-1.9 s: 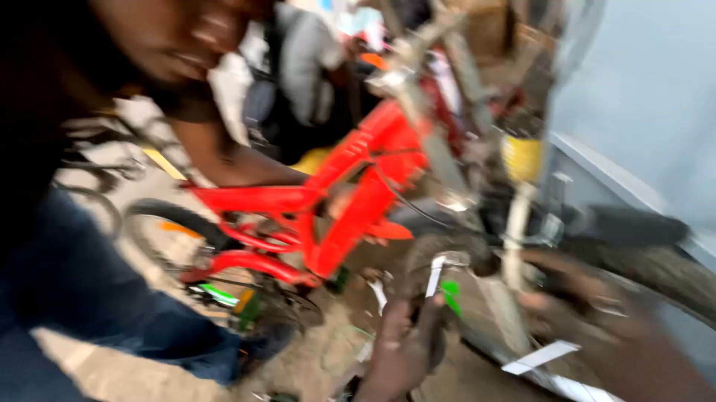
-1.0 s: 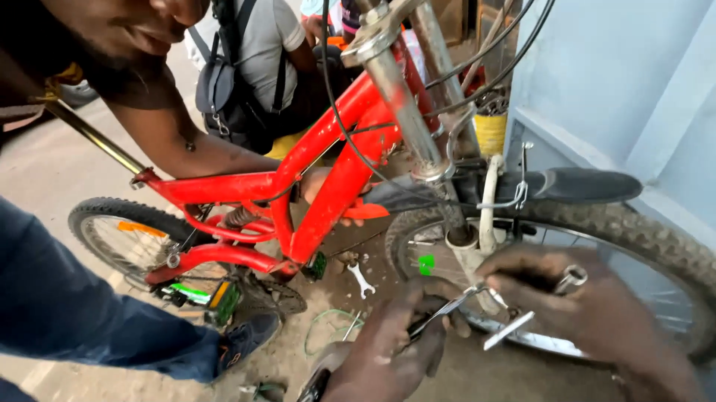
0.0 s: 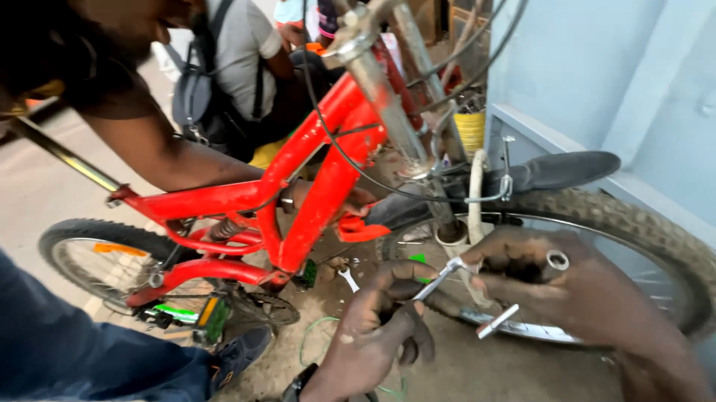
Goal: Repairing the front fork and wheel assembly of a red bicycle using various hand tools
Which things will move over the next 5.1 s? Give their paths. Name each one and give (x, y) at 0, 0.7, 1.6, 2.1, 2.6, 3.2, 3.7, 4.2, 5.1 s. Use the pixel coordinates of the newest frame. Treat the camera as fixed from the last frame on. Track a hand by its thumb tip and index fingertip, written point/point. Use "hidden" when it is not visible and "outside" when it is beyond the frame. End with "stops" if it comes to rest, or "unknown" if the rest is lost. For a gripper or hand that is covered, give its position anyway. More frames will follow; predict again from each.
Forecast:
silver T-shaped socket wrench: (519, 306) (552, 280) (578, 263) (593, 287) (592, 315) (577, 312) (570, 301) (557, 286) (539, 284)
silver T-shaped socket wrench: (434, 286) hidden (436, 254) hidden hidden hidden hidden hidden hidden
left hand: (422, 301)/(432, 279) (399, 184)/(401, 207) (476, 216)/(480, 202) (463, 133)/(477, 131) (454, 127)/(472, 102) (458, 116)/(467, 106) (466, 124)/(477, 106) (457, 122)/(472, 109) (461, 121)/(473, 113)
right hand: (473, 285)/(466, 275) (519, 253)/(505, 228) (543, 234)/(533, 219) (551, 251)/(536, 244) (552, 281)/(538, 264) (537, 277)/(523, 266) (527, 263)/(515, 261) (529, 247)/(523, 243) (505, 246)/(498, 245)

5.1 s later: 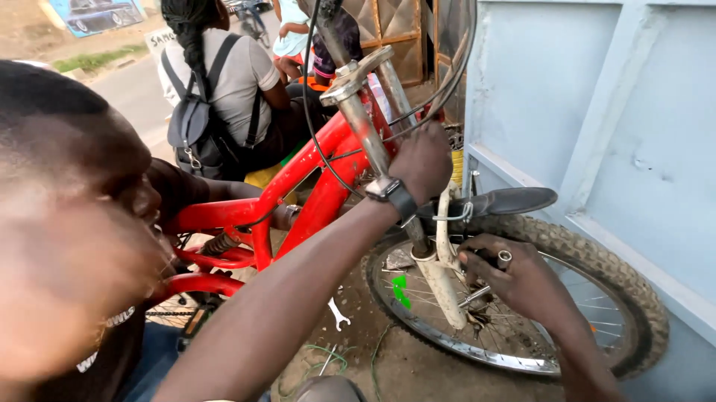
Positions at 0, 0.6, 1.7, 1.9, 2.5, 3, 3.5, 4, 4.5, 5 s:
silver T-shaped socket wrench: (489, 288) (493, 288) (241, 386) stops
black plastic front mudguard: (488, 203) (488, 203) (488, 203) (488, 203) (488, 203) (488, 203) (488, 203) (488, 203) (400, 230) (398, 225)
left hand: (431, 155)/(442, 150) (442, 163)/(425, 186) (443, 175)/(438, 174) (435, 178)/(434, 184) (431, 184)/(424, 192) (437, 187)/(433, 189) (444, 175)/(439, 182) (442, 174)/(436, 173) (396, 265)/(404, 263) (403, 226)/(418, 216)
right hand: (461, 255)/(458, 256) (476, 255)/(467, 237) (452, 294)/(440, 277) (455, 280)/(440, 262) (456, 281)/(445, 262) (452, 190)/(450, 180) (435, 187)/(431, 189) (435, 196)/(436, 200) (432, 199)/(431, 193) (432, 197)/(431, 195)

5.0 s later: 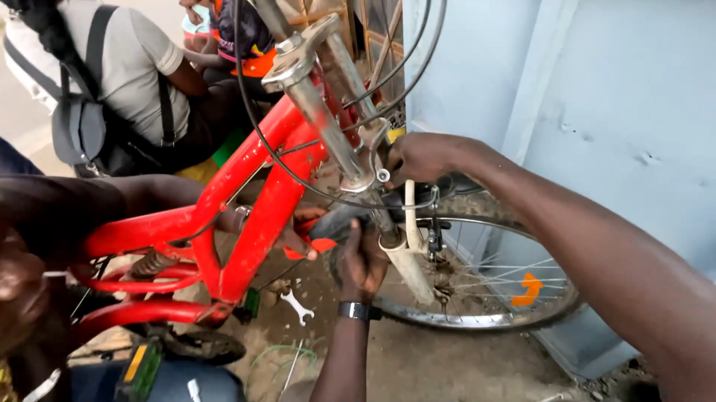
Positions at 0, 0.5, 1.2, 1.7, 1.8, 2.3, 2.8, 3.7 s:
silver T-shaped socket wrench: (384, 174) (381, 198) (387, 214) (389, 212) (391, 215) (401, 220) (389, 221) (392, 219)
black plastic front mudguard: (352, 217) (348, 219) (344, 226) (337, 223) (335, 222) (341, 224) stops
left hand: (359, 217)/(374, 204) (355, 215)/(367, 203) (340, 209)/(375, 197) unknown

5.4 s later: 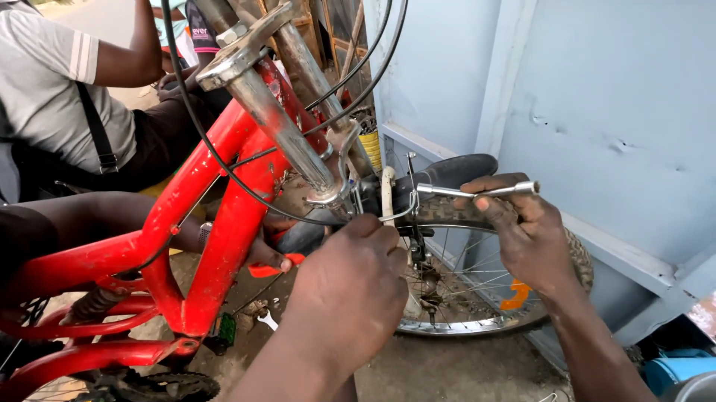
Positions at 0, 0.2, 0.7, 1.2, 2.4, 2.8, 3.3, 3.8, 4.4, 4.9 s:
silver T-shaped socket wrench: (479, 193) (477, 196) (478, 197) (472, 199) (484, 181) (489, 143) (439, 165) stops
black plastic front mudguard: (431, 182) (432, 181) (433, 179) (421, 175) (463, 152) (458, 150) (449, 126) (427, 155) (423, 162) (415, 192)
left hand: (377, 274)/(377, 292) (382, 288)/(374, 305) (347, 289)/(331, 297) (319, 308)/(325, 282) (398, 234)/(395, 235) (392, 183)/(390, 208) (415, 135)/(401, 167) (331, 221)/(374, 152) (384, 155)/(382, 170) (335, 218)/(338, 224)
right hand: (479, 201)/(467, 193) (478, 202)/(464, 193) (481, 204)/(464, 195) (478, 206)/(460, 197) (487, 188)/(472, 180) (492, 145)/(477, 140) (458, 186)/(440, 179) (477, 177)/(432, 170) (459, 182)/(428, 178) (439, 186)/(419, 161)

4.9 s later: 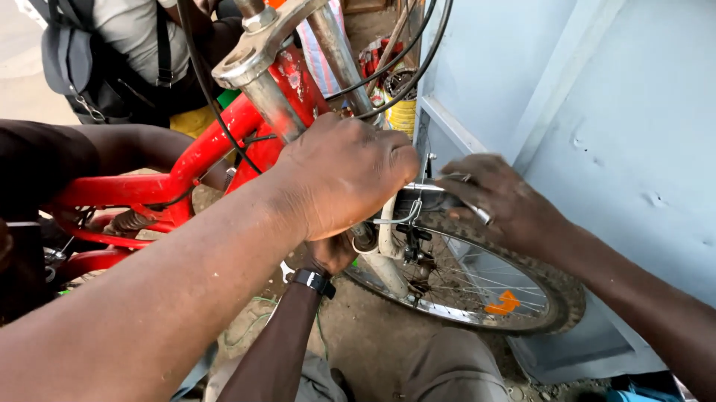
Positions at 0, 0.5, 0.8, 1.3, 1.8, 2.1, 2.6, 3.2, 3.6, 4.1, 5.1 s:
silver T-shaped socket wrench: (450, 190) (459, 177) (447, 203) (445, 198) (449, 196) (443, 194) (450, 192) (460, 189) (456, 193) (459, 194) (463, 181)
black plastic front mudguard: (430, 199) (445, 200) (435, 206) (432, 205) (432, 206) (431, 205) (432, 204) (438, 208) (429, 208) (417, 209) (411, 209)
left hand: (346, 206)/(347, 212) (386, 191)/(388, 199) (376, 202)/(380, 205) (382, 191)/(392, 190) (381, 190)/(390, 198) (340, 232)/(388, 195) (369, 199)/(385, 192) (373, 195)/(389, 184) (375, 183)/(382, 183) (374, 186)/(382, 184) (368, 186)/(375, 187)
right hand: (448, 212)/(435, 182) (470, 187)/(455, 174) (466, 214)/(445, 202) (469, 221)/(442, 209) (467, 229)/(439, 204) (461, 215)/(431, 211) (463, 220)/(443, 205) (467, 195)/(446, 189) (464, 240)/(433, 200) (446, 227)/(428, 204) (485, 194)/(424, 207)

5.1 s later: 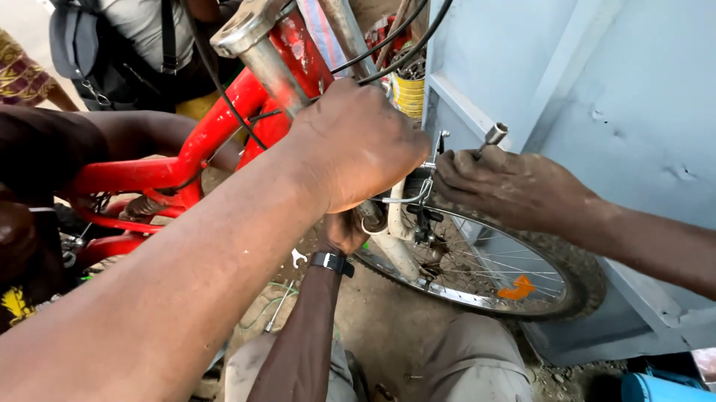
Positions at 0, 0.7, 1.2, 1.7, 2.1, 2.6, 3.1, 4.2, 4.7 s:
silver T-shaped socket wrench: (475, 154) (479, 158) (479, 155) (489, 144) (479, 137) (491, 152) (489, 147) (455, 163) (495, 144)
black plastic front mudguard: (421, 182) (420, 183) (413, 184) (418, 184) (423, 181) (416, 183) (423, 179) (444, 176) (461, 166)
left hand: (375, 158)/(383, 160) (369, 170)/(388, 163) (392, 148)/(395, 155) (383, 159)/(391, 165) (396, 152)/(403, 161) (371, 185)/(393, 164) (370, 168)/(378, 162) (359, 198)/(385, 163) (373, 194)/(392, 155)
right hand: (498, 168)/(434, 183) (467, 210)/(435, 185) (480, 189)/(434, 191) (468, 205)/(440, 192) (461, 199)/(442, 177) (464, 204)/(429, 187) (455, 210)/(436, 185) (473, 164)/(461, 156) (501, 161)/(494, 157)

